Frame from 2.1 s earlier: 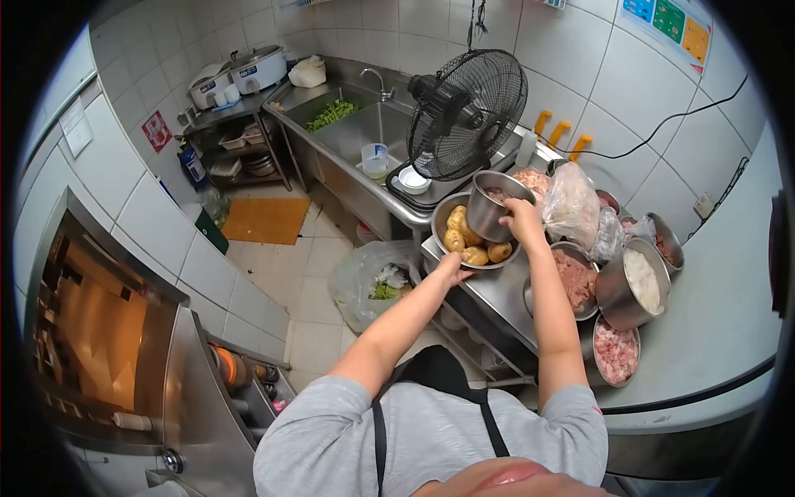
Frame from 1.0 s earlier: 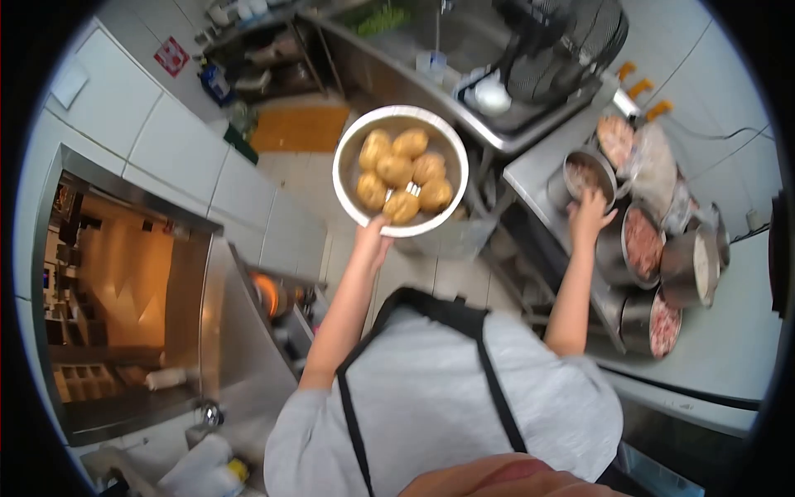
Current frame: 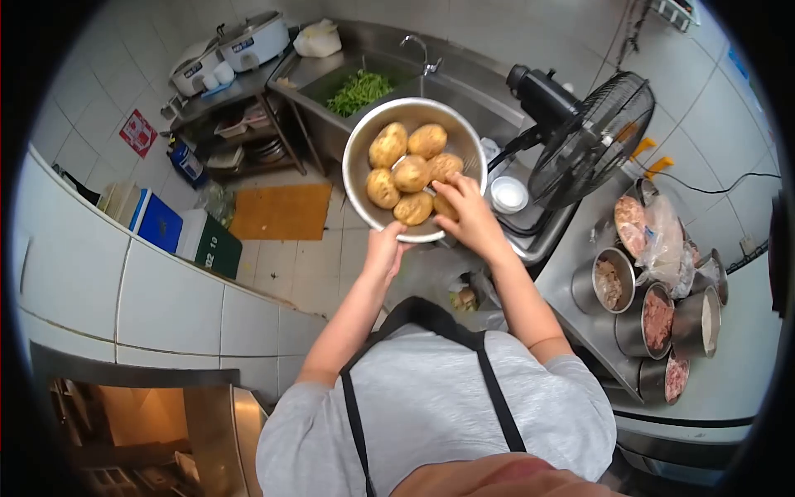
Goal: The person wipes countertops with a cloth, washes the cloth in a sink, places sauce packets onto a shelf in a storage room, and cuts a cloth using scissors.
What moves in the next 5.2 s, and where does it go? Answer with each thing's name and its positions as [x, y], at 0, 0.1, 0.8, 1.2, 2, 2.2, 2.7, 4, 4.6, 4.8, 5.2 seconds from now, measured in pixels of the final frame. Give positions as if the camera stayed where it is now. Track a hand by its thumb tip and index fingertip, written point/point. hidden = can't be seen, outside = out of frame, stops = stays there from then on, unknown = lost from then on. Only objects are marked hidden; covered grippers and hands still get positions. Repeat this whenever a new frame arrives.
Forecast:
steel colander of potatoes: [414, 169] [414, 164] [308, 139] [264, 139] [137, 159] [108, 173] [102, 203] stops
tan cleaning cloth: [286, 83] [286, 83] [286, 83] [286, 83] [286, 83] [286, 83] [286, 83] [238, 74] [189, 100] [182, 109] [231, 87]
left hand: [406, 221]/[405, 206] [404, 215]/[405, 203] [300, 162]/[308, 159] [260, 154]/[268, 152] [138, 159]/[143, 161] [111, 171]/[114, 172] [101, 195]/[105, 201] [182, 156]/[182, 159] [173, 152]/[173, 153] [172, 138]/[173, 138] [193, 94]/[195, 92]
right hand: [439, 215]/[439, 183] [440, 204]/[439, 179] [328, 115]/[330, 111] [324, 122]/[325, 121] [274, 71]/[276, 72] [272, 73]/[274, 72] [275, 66]/[277, 65] [226, 81]/[228, 73] [179, 107]/[181, 100] [175, 116]/[175, 111] [220, 89]/[224, 82]

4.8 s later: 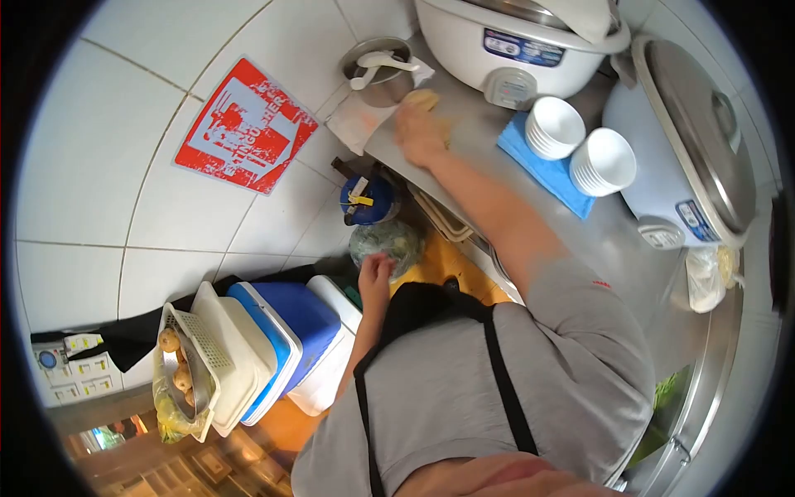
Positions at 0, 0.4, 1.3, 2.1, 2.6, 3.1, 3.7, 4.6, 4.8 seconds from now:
tan cleaning cloth: [426, 114] [597, 269] [670, 320] [690, 406] [658, 366] [615, 443] [633, 373] outside [602, 478]
left hand: [384, 258]/[385, 255] [529, 231]/[534, 227] [665, 328]/[666, 329] [629, 329]/[628, 330] [629, 384]/[631, 386] [569, 434]/[572, 434] [554, 443]/[557, 444] [624, 484]/[624, 484] [623, 492]/[623, 493]
right hand: [399, 133]/[404, 109] [581, 263]/[600, 247] [663, 334]/[673, 317] [693, 405]/[692, 402] [646, 383]/[655, 368] [627, 437]/[622, 436] [633, 381]/[632, 375] outside [611, 477]/[619, 471]

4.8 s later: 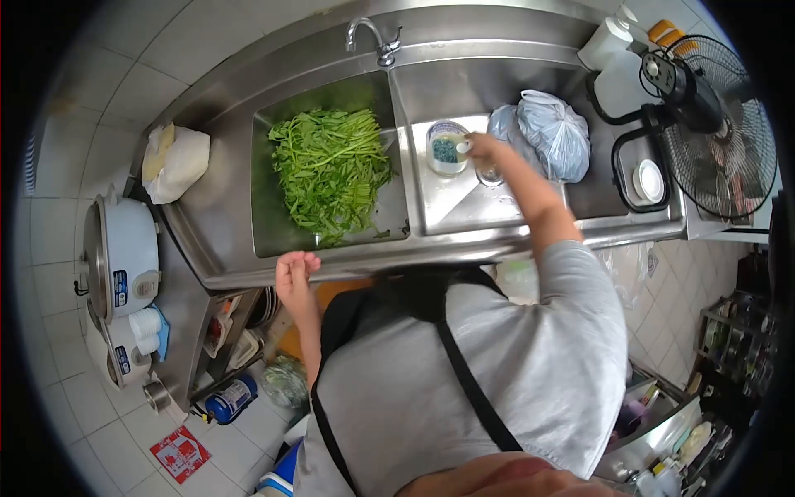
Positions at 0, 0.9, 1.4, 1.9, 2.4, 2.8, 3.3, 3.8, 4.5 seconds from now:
tan cleaning cloth: [483, 163] [566, 192] [514, 149] [431, 97] [433, 89] [418, 82] [419, 99] [411, 108] [423, 97]
clear plastic tub with scrubber: [447, 148] [527, 200] [513, 202] stops
chrome gooseneck faucet: [371, 36] [371, 36] [384, 21] [401, 23] [387, 40] stops
left hand: [297, 256]/[301, 252] [344, 40]/[332, 22] [398, 17]/[397, 21] [394, 3]/[400, 8] [433, 72]/[426, 61] [403, 75]/[386, 73] [422, 76]/[420, 73] [400, 50]/[414, 52] [439, 66]/[438, 69]
right hand: [468, 154]/[465, 134] [540, 193]/[544, 189] [412, 33]/[402, 24] [411, 91]/[415, 90] [412, 63]/[418, 62] [407, 57]/[415, 59] [394, 51]/[398, 57] [392, 51]/[396, 62] [439, 83]/[422, 87]

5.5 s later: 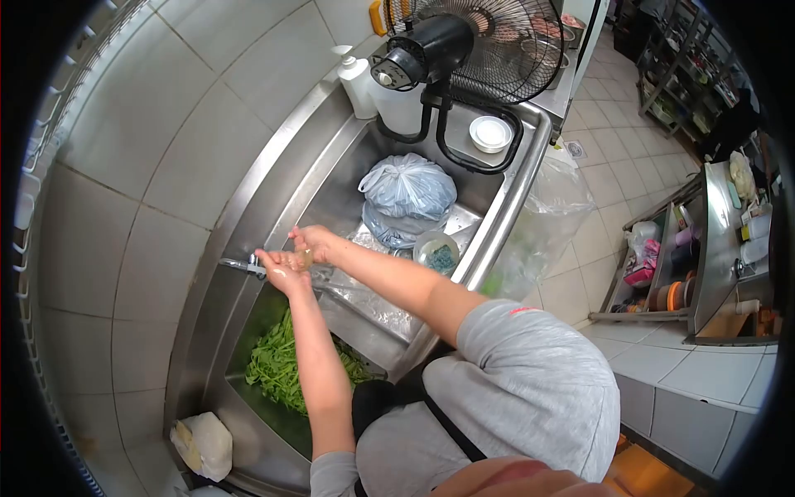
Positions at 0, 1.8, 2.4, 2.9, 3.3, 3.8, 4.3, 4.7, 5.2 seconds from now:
tan cleaning cloth: [299, 258] [334, 327] [622, 248] [688, 222] [717, 252] [705, 307] [720, 213] [716, 178] [713, 154]
left hand: [259, 255]/[274, 254] [320, 324]/[308, 314] [627, 257]/[619, 245] [716, 210]/[714, 208] [730, 229]/[729, 214] [719, 205]/[717, 205] [684, 130]/[683, 132] [679, 102]/[679, 104] [705, 118]/[703, 121]
right hand: [292, 223]/[289, 227] [348, 255]/[345, 251] [675, 236]/[672, 235] [716, 237]/[702, 223] [740, 264]/[745, 267] [719, 287]/[727, 287] [726, 193]/[733, 199] [718, 160]/[724, 158] [721, 141]/[724, 140]

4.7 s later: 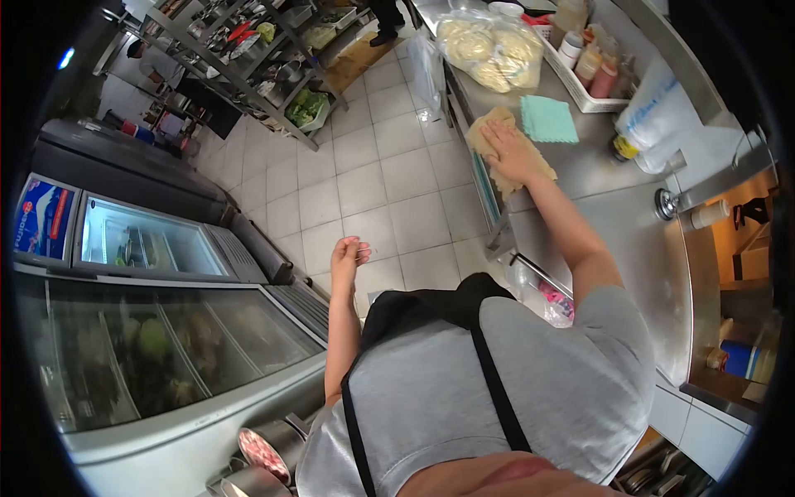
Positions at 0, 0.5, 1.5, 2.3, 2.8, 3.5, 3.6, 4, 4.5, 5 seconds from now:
tan cleaning cloth: [504, 149] [435, 106] [458, 15] [454, 15] [454, 15] [454, 15] [454, 15] [453, 14] [388, 39] [386, 4]
left hand: [355, 238]/[358, 237] [372, 127]/[378, 132] [438, 10]/outside [360, 116]/[363, 116] [382, 81]/[382, 74] [404, 27]/[399, 14] [416, 13]/[413, 1] [451, 9]/[453, 8] [386, 19]/[395, 25] outside/[379, 0]
right hand: [490, 152]/[487, 125] [421, 85]/[418, 73] [442, 126]/[443, 135] [427, 229]/[428, 230] [444, 184]/[440, 183] [447, 198]/[460, 201] [439, 168]/[454, 171] [407, 54]/[415, 56] [387, 16]/[392, 32] outside

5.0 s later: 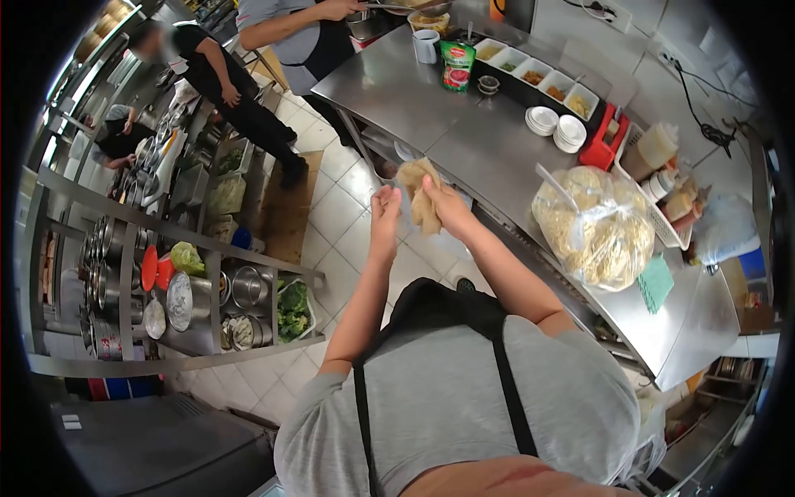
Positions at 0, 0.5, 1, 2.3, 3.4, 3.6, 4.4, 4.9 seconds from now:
tan cleaning cloth: [421, 193] [396, 169] [388, 151] [407, 163] [358, 94] [377, 114] [502, 134] [504, 139]
green tomato sauce pouch: [456, 67] [456, 67] [456, 67] [384, 201] [284, 256] [312, 231] [290, 127] [242, 171]
left hand: [397, 191]/[394, 182] [370, 150]/[390, 144] [379, 135]/[387, 130] [375, 165]/[376, 161] [265, 234]/[276, 233] [283, 203]/[295, 204] [270, 104]/[277, 97] [220, 160]/[230, 149]
right hand: [423, 177]/[412, 181] [404, 126]/[406, 124] [381, 122]/[383, 127] [389, 129]/[386, 116] [341, 95]/[341, 85] [361, 120]/[349, 108] [478, 112]/[477, 102] [376, 78]/[377, 72]

